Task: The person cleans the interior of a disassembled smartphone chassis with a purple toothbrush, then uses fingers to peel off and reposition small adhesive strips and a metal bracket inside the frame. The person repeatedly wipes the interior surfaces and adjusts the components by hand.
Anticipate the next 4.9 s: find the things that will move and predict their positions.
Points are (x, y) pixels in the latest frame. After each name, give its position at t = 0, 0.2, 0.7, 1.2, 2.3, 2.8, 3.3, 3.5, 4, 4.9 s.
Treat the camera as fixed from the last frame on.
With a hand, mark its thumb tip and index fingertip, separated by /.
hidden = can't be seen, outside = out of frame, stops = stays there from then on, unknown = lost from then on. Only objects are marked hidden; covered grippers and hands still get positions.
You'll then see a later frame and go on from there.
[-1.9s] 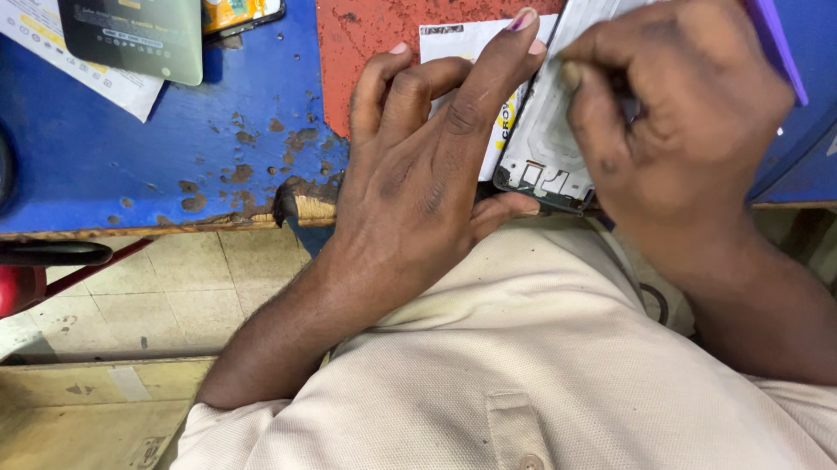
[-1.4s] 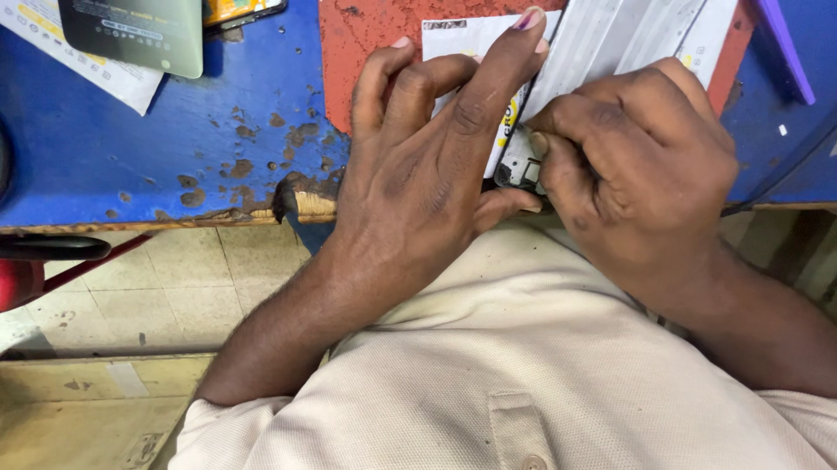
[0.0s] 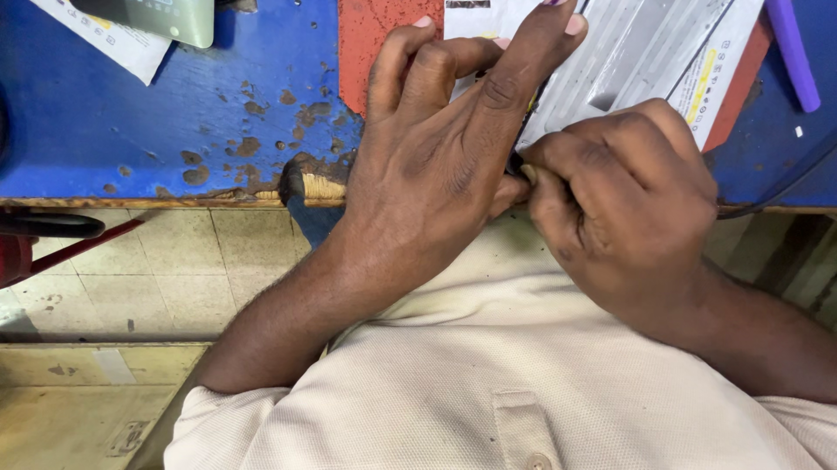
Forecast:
silver smartphone chassis: (625, 55) (626, 56) (625, 65) (616, 71) (603, 71) (599, 67) (607, 62) (606, 64) (614, 62) (614, 64)
small thin metal blade: (515, 162) (514, 171) (593, 114) (525, 147) (489, 125) (500, 120) (505, 111) (513, 102) (504, 116) (539, 90)
left hand: (529, 176)/(538, 31) (534, 176)/(539, 30) (556, 214)/(552, 79) (525, 218)/(534, 193) (494, 193)/(498, 184) (493, 199)/(492, 188) (505, 198)/(494, 187) (506, 198)/(501, 177) (496, 195)/(496, 192) (528, 213)/(524, 155)
right hand: (544, 155)/(546, 151) (538, 170)/(537, 163) (620, 129)/(629, 111) (552, 139)/(561, 129) (534, 133)/(523, 119) (529, 126)/(530, 121) (547, 123)/(537, 115) (545, 122)/(541, 116) (531, 126)/(538, 120) (576, 107)/(572, 102)

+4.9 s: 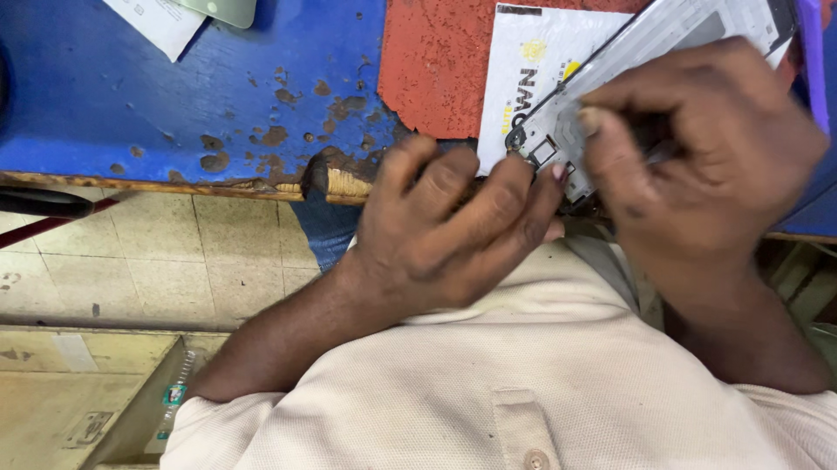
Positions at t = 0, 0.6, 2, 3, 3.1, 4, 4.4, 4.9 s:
silver smartphone chassis: (660, 85) (657, 86) (650, 82) (649, 85) (649, 84) (640, 87) (636, 86) (671, 80)
small thin metal blade: (573, 103) (561, 99) (559, 94) (563, 92) (563, 91) (596, 54) (710, 43) (724, 116)
left hand: (556, 224)/(559, 167) (577, 216)/(562, 128) (575, 222)/(520, 163) (563, 219)/(527, 151) (563, 219)/(526, 151) (559, 223)/(517, 162) (560, 229)/(516, 158) (654, 170)/(648, 119)
right hand: (608, 123)/(606, 118) (597, 113)/(602, 109) (586, 109)/(596, 108) (583, 106)/(602, 107) (586, 106)/(603, 105) (624, 89)/(634, 90) (716, 74)/(729, 61) (756, 142)/(750, 119)

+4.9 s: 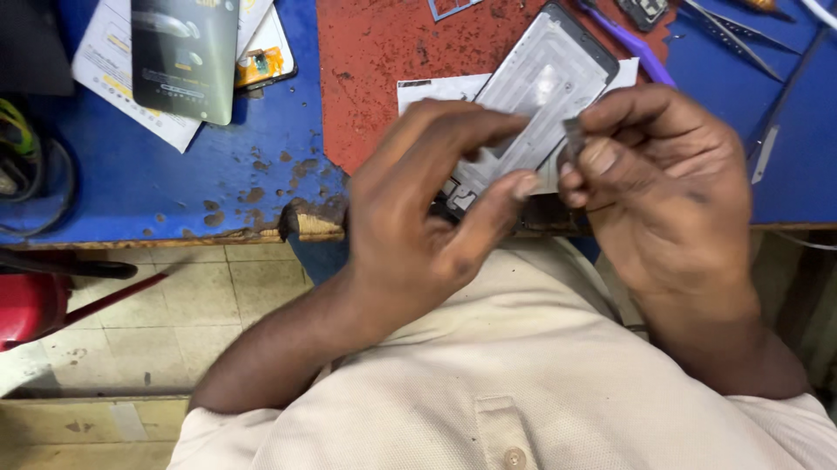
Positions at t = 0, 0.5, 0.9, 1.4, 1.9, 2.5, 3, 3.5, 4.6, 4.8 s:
metal tweezers: (732, 35) (727, 6) (744, 25) (735, 101) (715, 126) (756, 171) (741, 145) (721, 148) (806, 66) (798, 67)
left hand: (514, 181)/(499, 145) (595, 147)/(600, 144) (635, 131)/(638, 112) (669, 120)/(669, 111) (688, 121)/(680, 121) (758, 210)/(738, 196) (740, 156)/(718, 148) (718, 158)/(702, 149) (582, 194)/(591, 176) (554, 210)/(549, 201)
right hand: (599, 150)/(594, 134) (767, 68)/(765, 34) (741, 82)/(764, 50) (759, 113)/(732, 79) (699, 145)/(701, 86) (764, 186)/(719, 224) (741, 145)/(704, 161) (716, 143)/(700, 135) (791, 111)/(804, 86) (643, 184)/(659, 164)

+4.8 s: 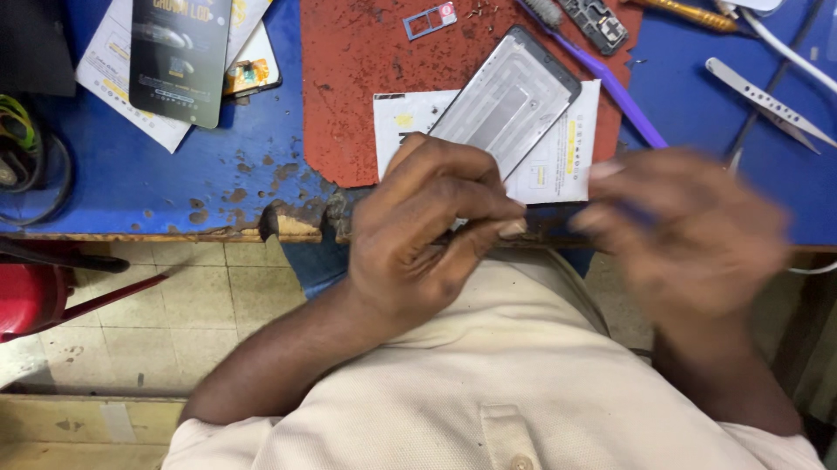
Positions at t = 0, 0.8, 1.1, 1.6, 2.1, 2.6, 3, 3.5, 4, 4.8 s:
silver smartphone chassis: (492, 125) (496, 135) (494, 135) (496, 145) stops
small thin metal blade: hidden (548, 126) (501, 75) (461, 39) (465, 37) (462, 49) (462, 67) (462, 78) (462, 73) (459, 99)
left hand: (510, 217)/(501, 208) (472, 257)/(453, 186) (480, 265)/(469, 188) (484, 261)/(469, 166) (483, 263)/(469, 167) (481, 266)/(470, 168) (482, 265)/(469, 168) (481, 262)/(468, 166) stops
right hand: (602, 198)/(614, 179) (569, 124)/(561, 118) (540, 90)/(537, 83) (504, 57)/(482, 47) (503, 64)/(480, 54) (505, 74)/(486, 68) (508, 86)/(494, 81) (509, 97)/(496, 94) (504, 93)/(488, 89) (507, 116)/(488, 105)

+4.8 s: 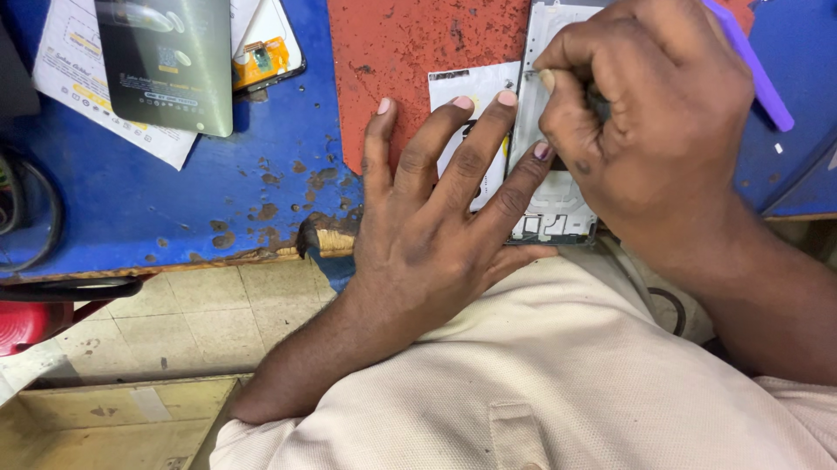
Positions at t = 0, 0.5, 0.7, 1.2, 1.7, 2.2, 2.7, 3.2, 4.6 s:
small thin metal blade: (532, 69) (533, 72) (533, 67) (529, 77) (532, 83) (529, 85) (525, 98) (522, 117) (516, 151)
left hand: (559, 256)/(544, 149) (558, 258)/(543, 151) (559, 256)/(543, 150) (560, 256)/(542, 153) (556, 257)/(537, 156) (561, 256)/(538, 156) (564, 255)/(537, 157) (558, 253)/(514, 167) (543, 259)/(498, 128)
right hand: (594, 87)/(576, 76) (580, 85)/(574, 84) (591, 77)/(574, 77) (590, 94)/(571, 81) (589, 99)/(572, 93) (587, 97)/(568, 87) (576, 117)/(570, 108) (558, 127)/(559, 120) (546, 156)/(551, 156)

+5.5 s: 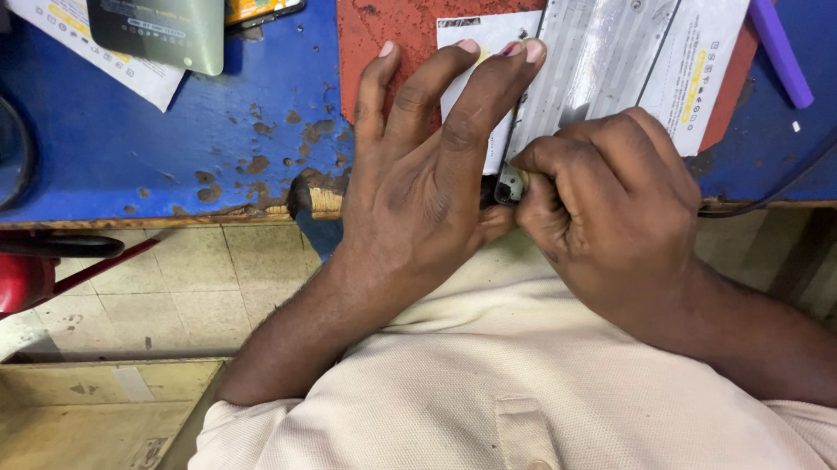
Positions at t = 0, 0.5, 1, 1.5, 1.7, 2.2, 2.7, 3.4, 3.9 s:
small thin metal blade: (509, 164) (500, 196) (538, 168) hidden hidden hidden (529, 94) (529, 93) (565, 67)
left hand: (550, 207)/(505, 65) (541, 214)/(516, 61) (546, 227)/(518, 60) (552, 232)/(546, 116) (551, 232)/(546, 118) (542, 229)/(545, 116) (550, 222)/(511, 111) (560, 229)/(520, 62) (555, 225)/(534, 77)
right hand: (538, 171)/(538, 158) (524, 198)/(523, 187) (570, 166)/(573, 159) (654, 22)/(651, 29) (647, 0)/(639, 20) (614, 3)/(603, 19) (566, 103)/(562, 95) (572, 105)/(561, 106) (618, 83)/(607, 88)

